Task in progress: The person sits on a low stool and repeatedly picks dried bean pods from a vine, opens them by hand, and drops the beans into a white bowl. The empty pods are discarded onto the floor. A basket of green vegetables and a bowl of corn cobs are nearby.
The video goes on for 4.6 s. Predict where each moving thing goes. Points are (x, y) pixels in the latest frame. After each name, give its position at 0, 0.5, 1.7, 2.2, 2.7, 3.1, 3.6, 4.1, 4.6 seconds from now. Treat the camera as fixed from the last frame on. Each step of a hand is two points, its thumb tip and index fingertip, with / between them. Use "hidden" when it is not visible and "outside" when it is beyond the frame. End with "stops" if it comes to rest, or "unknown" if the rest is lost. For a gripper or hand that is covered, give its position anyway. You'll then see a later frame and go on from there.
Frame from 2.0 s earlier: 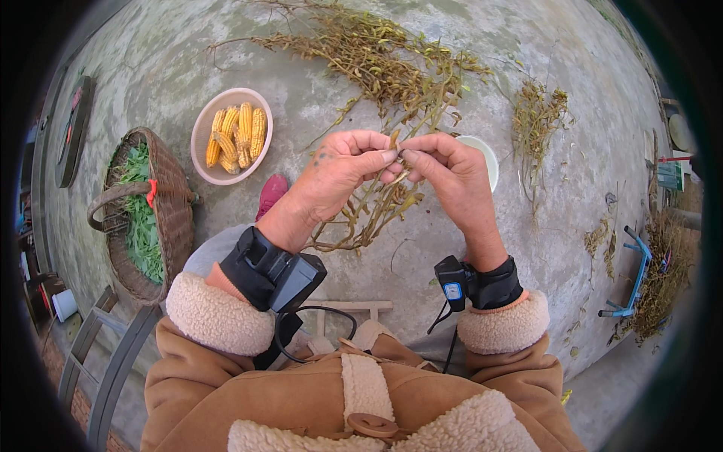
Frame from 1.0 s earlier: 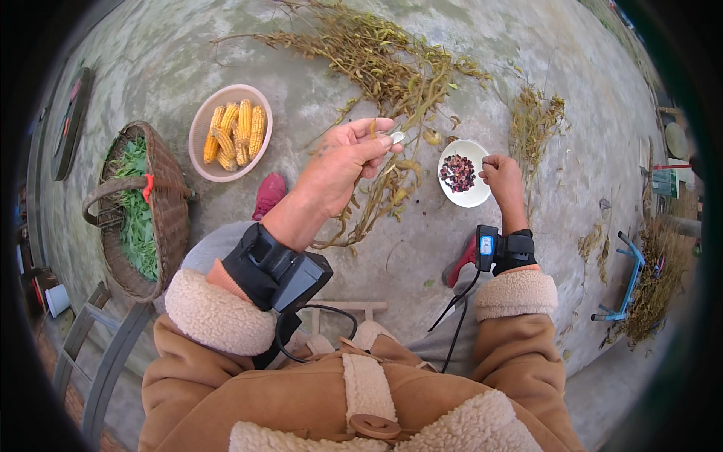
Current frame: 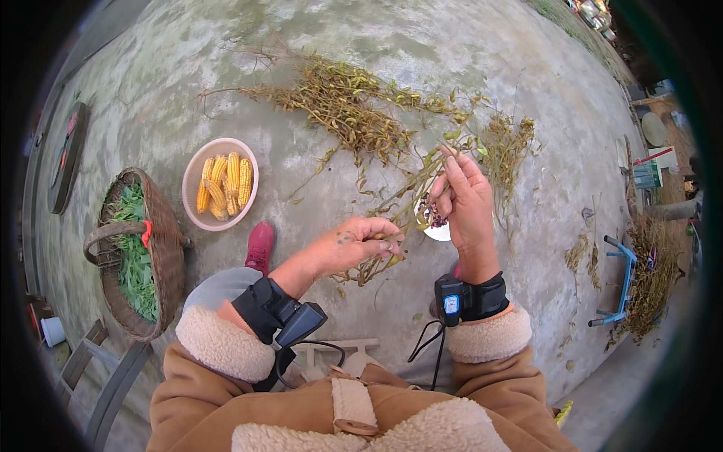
dried bean vine with pods: (416, 198) (379, 196) (369, 215) (366, 223) (359, 232) (357, 234) (350, 241) (336, 244) (348, 251)
left hand: (392, 245)/(403, 237) (370, 190)/(367, 174) (341, 159)/(343, 150) (368, 197)/(373, 187) (369, 203)/(374, 199) (367, 200)/(379, 200) (373, 201)/(383, 201) (369, 206)/(380, 207) (366, 200)/(372, 205)
right hand: (450, 162)/(440, 149) (394, 206)/(380, 190) (373, 221)/(369, 197) (380, 203)/(381, 178) (380, 198)/(376, 189) (383, 192)/(376, 189) (383, 201)/(380, 193) (385, 201)/(381, 195) (380, 198)/(377, 191)

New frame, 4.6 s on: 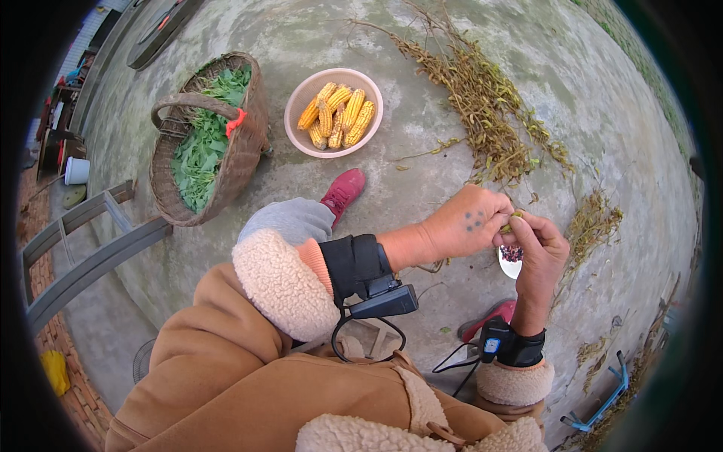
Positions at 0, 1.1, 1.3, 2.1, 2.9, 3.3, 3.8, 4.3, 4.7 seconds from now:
dried bean vine with pods: (463, 251) (478, 238) (480, 236) (486, 232) (487, 238) (489, 234) (481, 232) (488, 220) (494, 231)
left hand: (507, 217)/(507, 223) (507, 207)/(507, 203) (507, 205)/(509, 200) (511, 197)/(513, 190) (511, 206)/(513, 199) (509, 199)/(510, 190) (513, 197)/(519, 187) (495, 171)/(493, 159) (497, 205)/(487, 200)
right hand: (517, 221)/(515, 213) (517, 218)/(523, 208) (519, 220)/(527, 211) (541, 213)/(537, 204) (523, 218)/(526, 214) (551, 248)/(552, 246) (494, 223)/(497, 207) (527, 208)/(513, 209) (540, 221)/(525, 218)

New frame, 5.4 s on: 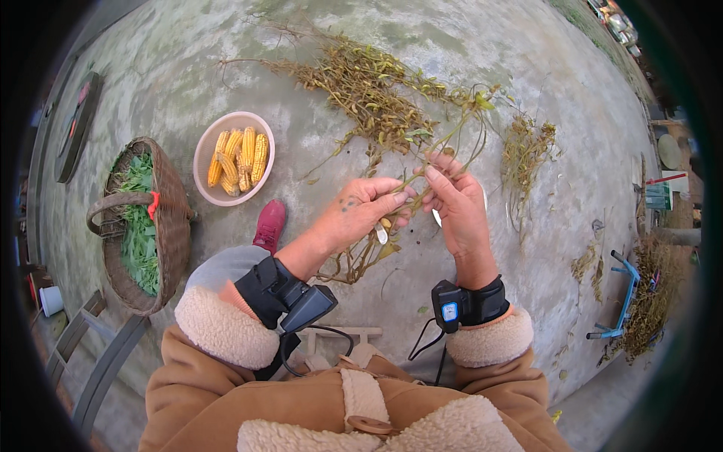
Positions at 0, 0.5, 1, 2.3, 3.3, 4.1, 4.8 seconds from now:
dried bean vine with pods: (412, 198) (397, 190) (365, 201) (387, 228) (387, 234) (385, 225) (385, 224)
left hand: (406, 193)/(413, 198) (386, 162)/(395, 150) (358, 133)/(371, 122) (413, 188)/(416, 196) (399, 194)/(402, 194) (404, 181)/(410, 187) (402, 192)/(408, 192)
right hand: (435, 169)/(427, 160) (394, 199)/(391, 203) (364, 234)/(364, 225) (428, 188)/(426, 178) (410, 183)/(416, 187) (426, 176)/(421, 173) (424, 185)/(418, 181)

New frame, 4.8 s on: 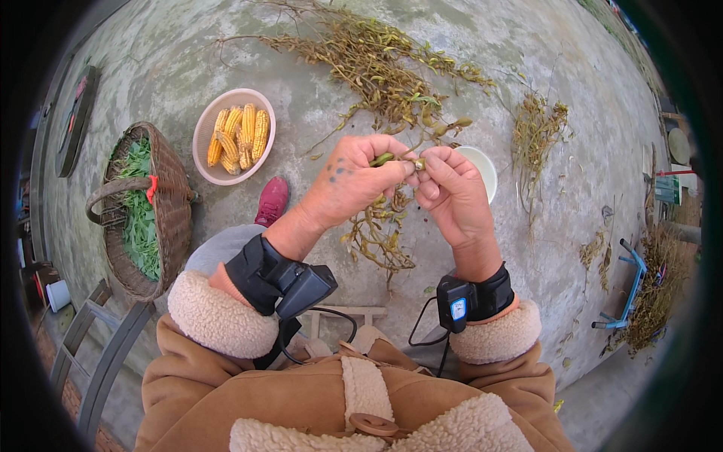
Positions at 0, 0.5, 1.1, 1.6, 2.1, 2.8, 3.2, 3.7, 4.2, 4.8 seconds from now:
left hand: (408, 166)/(415, 166) (403, 152)/(408, 155) (402, 154)/(406, 154) (411, 162)/(409, 154) (402, 146)/(408, 142) (410, 160)/(414, 156) (408, 155)/(409, 161) (407, 167)/(407, 178) (410, 163)/(412, 170) (404, 147)/(420, 137)
right hand: (432, 159)/(425, 155) (416, 165)/(422, 151) (436, 153)/(428, 144) (431, 158)/(427, 145) (456, 150)/(449, 134) (432, 156)/(433, 136) (421, 168)/(418, 150) (422, 172)/(423, 159) (456, 157)/(452, 152) (488, 155)/(487, 153)

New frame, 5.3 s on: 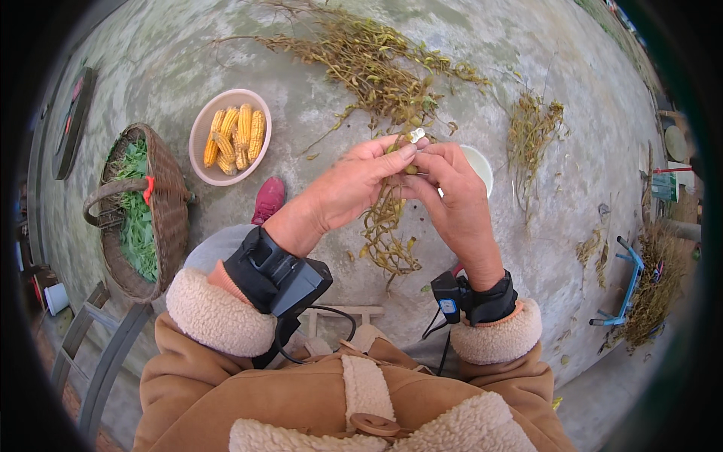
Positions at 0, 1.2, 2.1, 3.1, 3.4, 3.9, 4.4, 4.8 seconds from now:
left hand: (408, 147)/(429, 147) (403, 150)/(410, 154) (402, 150)/(410, 150) (410, 157)/(415, 158) (408, 156)/(414, 159) (411, 161)/(414, 162) (409, 156)/(413, 157) (408, 161)/(411, 157)
right hand: (412, 176)/(413, 159) (426, 159)/(424, 147) stops

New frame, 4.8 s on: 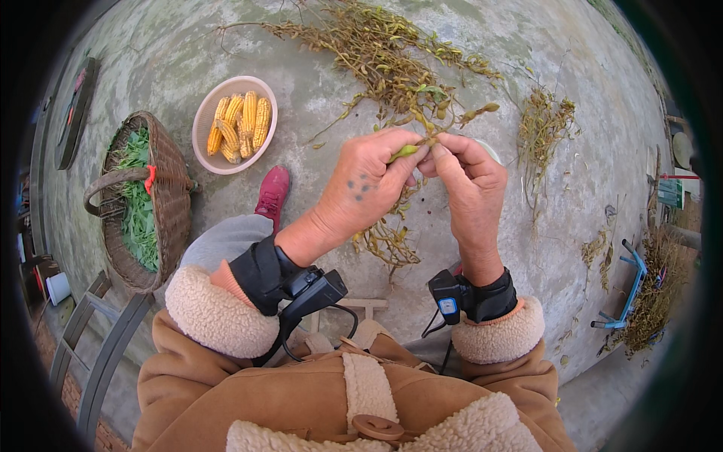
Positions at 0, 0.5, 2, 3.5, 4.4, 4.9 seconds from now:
dried bean vine with pods: (398, 203) (399, 205) (393, 193) (386, 197) (396, 195) (401, 188)
left hand: (421, 155)/(424, 150) (420, 155)/(423, 151) (417, 140)/(420, 135) (397, 136)/(402, 145) (408, 130)/(421, 148) (406, 125)/(431, 155)
right hand: (438, 151)/(432, 139) (440, 151)/(431, 139) (445, 146)/(446, 130) (402, 171)/(400, 164) (418, 160)/(418, 144) (417, 164)/(419, 148)

